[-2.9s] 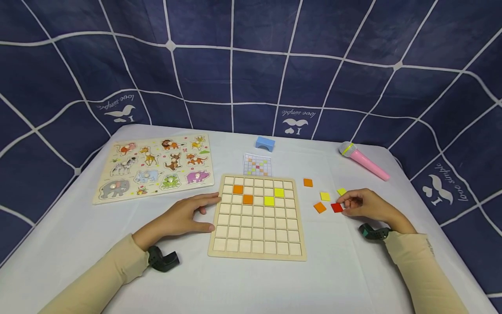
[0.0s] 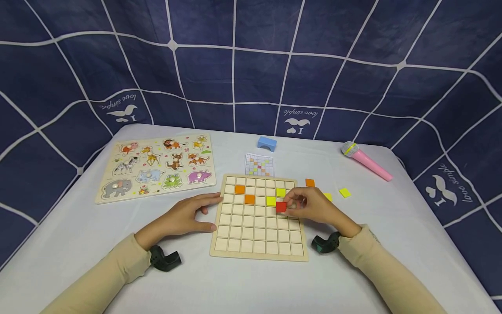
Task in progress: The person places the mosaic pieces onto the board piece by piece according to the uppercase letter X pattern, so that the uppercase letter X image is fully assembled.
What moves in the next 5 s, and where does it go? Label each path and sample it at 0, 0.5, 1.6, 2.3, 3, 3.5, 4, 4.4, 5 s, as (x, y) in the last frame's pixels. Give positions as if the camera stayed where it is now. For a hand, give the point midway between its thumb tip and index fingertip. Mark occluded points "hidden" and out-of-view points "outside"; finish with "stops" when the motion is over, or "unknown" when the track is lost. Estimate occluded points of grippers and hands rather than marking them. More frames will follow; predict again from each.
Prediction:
red square mosaic tile: (281, 208) (271, 207) (260, 210) stops
right hand: (283, 212) (272, 212) (262, 214) (269, 213) (293, 205) (315, 195) (329, 190) (331, 195) (330, 200)

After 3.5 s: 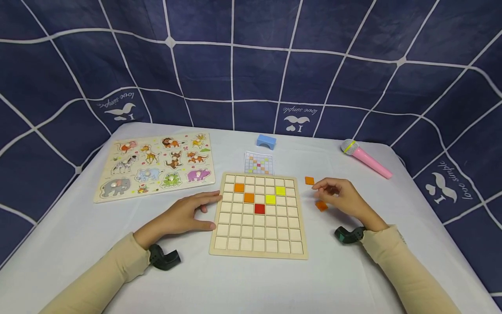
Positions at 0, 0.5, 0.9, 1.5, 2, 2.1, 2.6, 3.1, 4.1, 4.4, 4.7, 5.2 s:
yellow square mosaic tile: (327, 194) (327, 194) (327, 194) (327, 195) (327, 195) (327, 194) (322, 192) (315, 196) (295, 202) (289, 204) (282, 206) (270, 210)
right hand: (314, 193) (329, 188) (330, 193) (329, 198) (330, 198) (330, 197) (326, 195) (318, 199) (297, 207) (291, 209) (284, 211) (272, 214)

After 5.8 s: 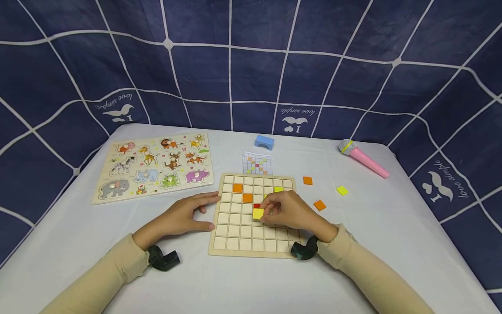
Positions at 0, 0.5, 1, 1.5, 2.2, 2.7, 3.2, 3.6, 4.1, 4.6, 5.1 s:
yellow square mosaic tile: (258, 214) (251, 218) (248, 219) stops
orange square mosaic tile: (319, 205) (319, 205) (319, 205) (319, 205) (319, 205) (319, 205) (319, 205) (319, 205) (320, 206) (318, 206) (308, 208)
right hand: (259, 220) (252, 222) (249, 224) (247, 224) (267, 219) (289, 212) (314, 205) (323, 205) (322, 207) (321, 210) (311, 213)

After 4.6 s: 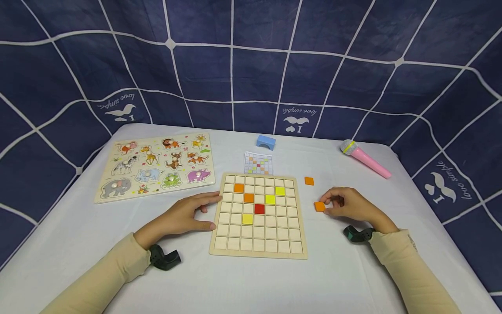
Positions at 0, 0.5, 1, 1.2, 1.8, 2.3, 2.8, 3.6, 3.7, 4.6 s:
orange square mosaic tile: (319, 207) (310, 209) (299, 211) (294, 211) (282, 214) (274, 218) (270, 220) stops
right hand: (323, 210) (312, 213) (301, 216) (296, 216) (285, 219) (276, 223) (273, 225) (277, 221) (279, 220) (314, 195)

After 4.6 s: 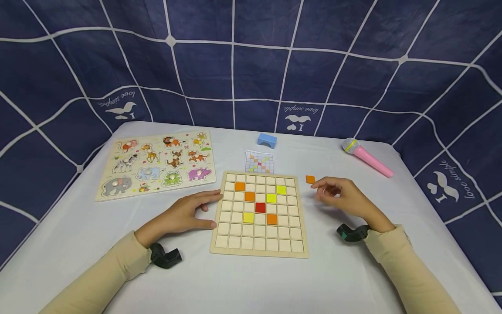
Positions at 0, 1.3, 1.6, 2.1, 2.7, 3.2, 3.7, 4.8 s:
yellow square mosaic tile: hidden (345, 189) (343, 189) (338, 191) (321, 193) (307, 199) (298, 203) (274, 206)
right hand: (315, 194) (350, 187) (347, 190) (342, 194) (325, 198) (311, 204) (301, 207) (276, 211)

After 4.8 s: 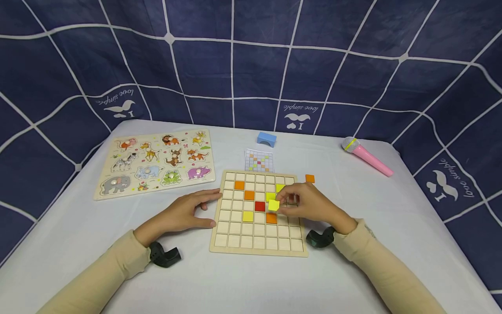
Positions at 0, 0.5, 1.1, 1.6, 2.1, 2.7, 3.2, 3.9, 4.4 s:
yellow square mosaic tile: (274, 205) (258, 210) (244, 220) (237, 227) stops
right hand: (276, 210) (258, 216) (245, 225) (237, 232) (235, 232) (252, 220) (273, 207) (303, 179) (313, 176)

